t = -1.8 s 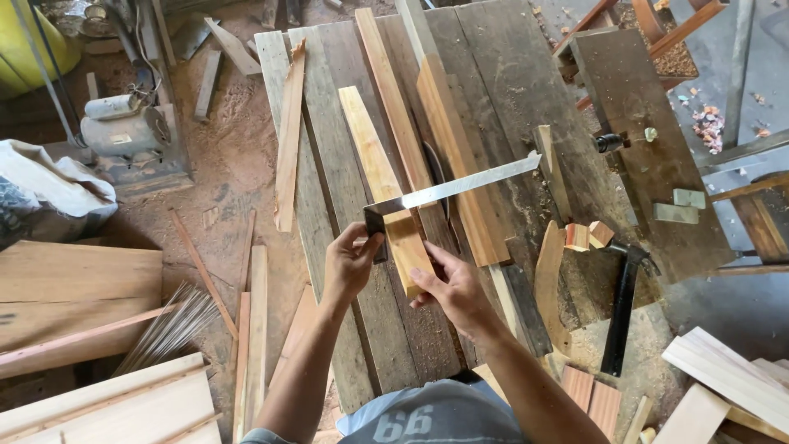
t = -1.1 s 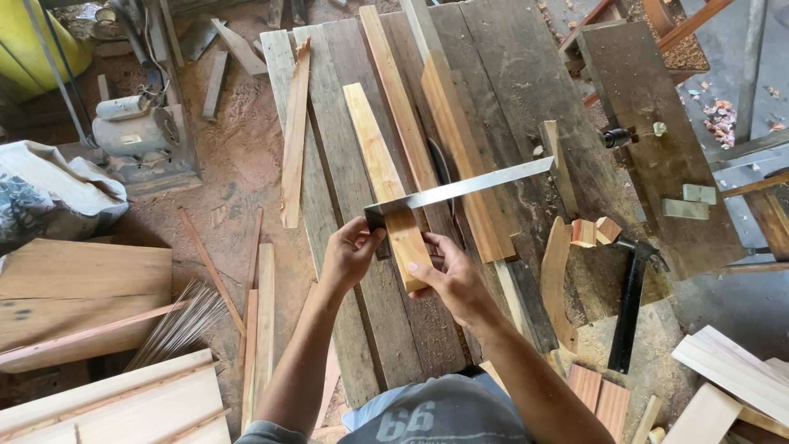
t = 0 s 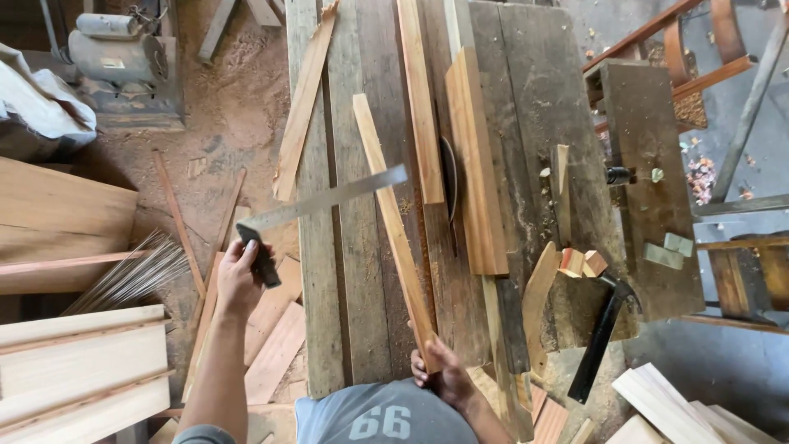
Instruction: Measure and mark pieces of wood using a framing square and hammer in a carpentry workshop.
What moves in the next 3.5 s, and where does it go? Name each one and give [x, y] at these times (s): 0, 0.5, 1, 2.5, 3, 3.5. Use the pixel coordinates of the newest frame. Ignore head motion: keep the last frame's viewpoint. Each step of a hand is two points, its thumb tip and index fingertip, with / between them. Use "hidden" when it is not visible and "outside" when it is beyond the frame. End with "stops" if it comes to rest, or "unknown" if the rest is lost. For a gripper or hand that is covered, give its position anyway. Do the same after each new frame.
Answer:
steel try square with black handle: [308, 206] [300, 228] [300, 227] [365, 112] [358, 107] [359, 104]
long yellowish wooden plank: [394, 228] [390, 232] [391, 229] [395, 243] [370, 250] [369, 253]
left hand: [251, 242]/[257, 238] [243, 259]/[246, 256] [245, 258]/[247, 256] [312, 154]/[311, 149] [293, 137]/[292, 130] [295, 136]/[295, 131]
right hand: [435, 339]/[414, 325] [415, 349]/[408, 326] [418, 348]/[409, 326] [438, 357]/[439, 293] [453, 419]/[433, 322] [445, 414]/[433, 323]

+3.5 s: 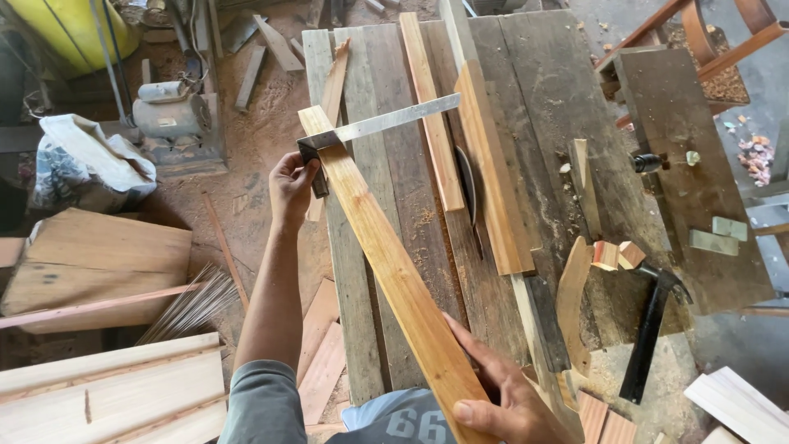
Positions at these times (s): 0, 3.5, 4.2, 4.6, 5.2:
steel try square with black handle: [370, 126] [338, 232] stops
long yellowish wooden plank: [386, 259] [387, 221] stops
black claw hammer: [650, 329] [527, 16] [517, 9] [588, 139] [679, 381]
right hand: [461, 402]/[450, 321] [513, 62]/[527, 37] [513, 74]/[523, 39] [572, 191]/[583, 164] [621, 427]/[631, 400]

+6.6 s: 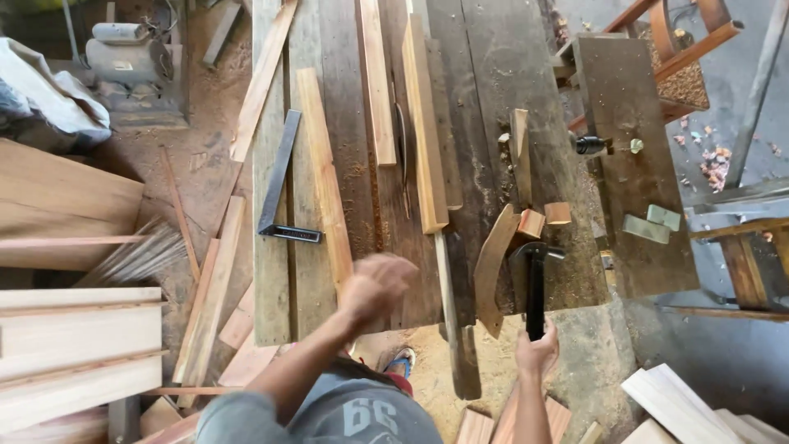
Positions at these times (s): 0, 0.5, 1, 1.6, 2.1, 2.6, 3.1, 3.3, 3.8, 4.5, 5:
steel try square with black handle: [276, 185] [265, 190] [233, 135] [275, 185] [422, 187] [418, 178] [424, 176] [350, 159] [310, 248] stops
long yellowish wooden plank: [324, 183] [324, 183] [331, 208] [330, 209] [326, 251] [328, 271] [332, 271] [334, 276] [420, 299] [420, 302] [420, 296]
black claw hammer: [535, 286] [534, 303] stops
left hand: [396, 280]/[400, 264] [261, 224]/[260, 237] [245, 176]/[235, 150] [339, 228]/[337, 220] [388, 209]/[392, 207] [392, 205]/[396, 202] [395, 210]/[398, 207] [359, 223]/[363, 214] [328, 296]/[326, 277] [421, 253]/[409, 232] [420, 243]/[408, 222]
right hand: [521, 331]/[545, 316] [364, 303]/[393, 276] [355, 319]/[377, 282] [352, 330]/[375, 292] [381, 371]/[394, 339] [378, 390]/[394, 365] [374, 388]/[389, 357] [379, 392]/[391, 364] [434, 436]/[443, 415] outside/[457, 418] outside/[454, 414]

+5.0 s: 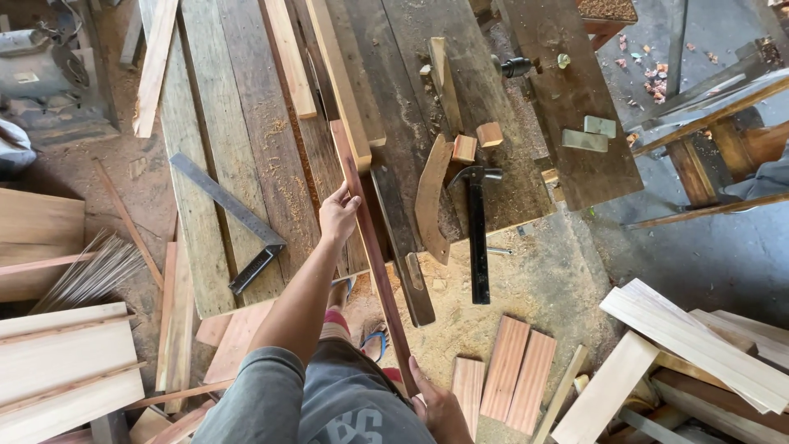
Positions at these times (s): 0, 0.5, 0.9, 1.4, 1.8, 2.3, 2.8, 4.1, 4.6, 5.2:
steel try square with black handle: [237, 210] [237, 210] [237, 210] [237, 210] [237, 210] [237, 210] [237, 210] [218, 156] [403, 208] [394, 187]
long yellowish wooden plank: [372, 253] [370, 248] [370, 244] [365, 231] [365, 232] [355, 207] [351, 196] [408, 312] [404, 340] [399, 352]
left hand: [359, 198]/[345, 180] [357, 191]/[342, 173] [356, 184]/[343, 166] [352, 176]/[342, 158] [362, 214]/[349, 196] [353, 188]/[341, 172] [349, 179]/[336, 167] [256, 238]/[238, 228] [337, 233]/[337, 224] [326, 216]/[327, 209]
right hand: [412, 399]/[413, 354] [407, 390]/[410, 346] [404, 384]/[405, 345] [403, 373]/[402, 349] [401, 371]/[400, 352] [390, 339]/[388, 321] [372, 326]/[381, 287] [480, 430]/[464, 362] outside/[463, 393] outside/[450, 403]

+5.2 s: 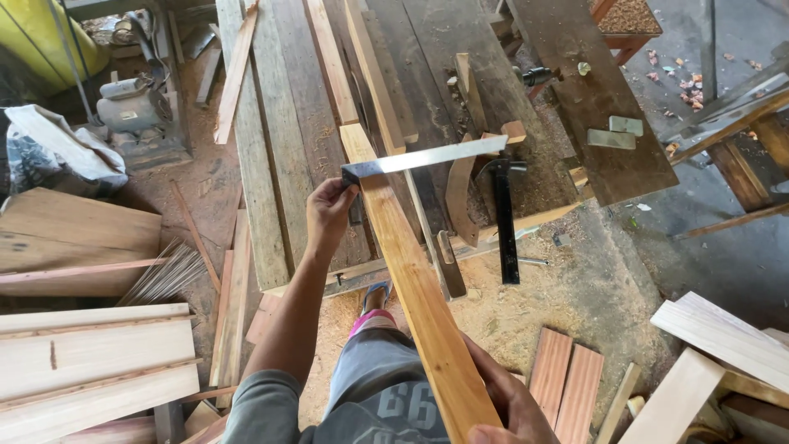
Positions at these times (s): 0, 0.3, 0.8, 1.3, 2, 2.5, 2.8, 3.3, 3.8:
steel try square with black handle: [413, 159] [381, 124] [281, 99] [232, 244] [247, 245] [246, 244] [248, 245] [211, 228] [262, 200]
long yellowish wooden plank: [411, 271] [402, 267] [405, 255] [395, 282] [389, 294] [388, 295] [389, 296] [367, 278] [301, 209]
left hand: [354, 187]/[355, 183] [325, 159]/[325, 155] [253, 162]/[251, 159] [196, 280]/[203, 288] [215, 266]/[215, 278] [214, 265]/[214, 278] [214, 264]/[213, 278] [192, 261]/[195, 267] [288, 226]/[274, 219]
right hand: [477, 419]/[462, 339] [489, 414]/[482, 357] [524, 360]/[493, 339] [480, 383]/[464, 385] [462, 389]/[432, 382] [461, 390]/[431, 381] [466, 392]/[438, 386] [440, 366]/[422, 355] [423, 281]/[427, 270]

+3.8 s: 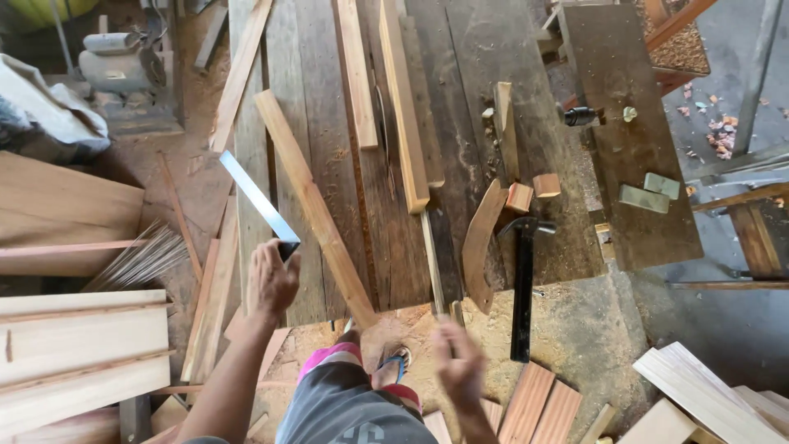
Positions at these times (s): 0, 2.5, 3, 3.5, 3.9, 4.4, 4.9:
steel try square with black handle: [265, 210] [276, 186] stops
black claw hammer: [523, 286] outside outside outside [546, 321] [545, 388] [529, 329]
long wooden saw fence: [403, 111] [403, 111] [403, 111] [403, 111] [407, 130] [417, 140] [418, 111]
right hand: [435, 333]/[441, 319] [440, 4]/outside outside [454, 39]/outside [525, 320]/[542, 300] [527, 416]/[546, 397] [520, 358]/[530, 349]

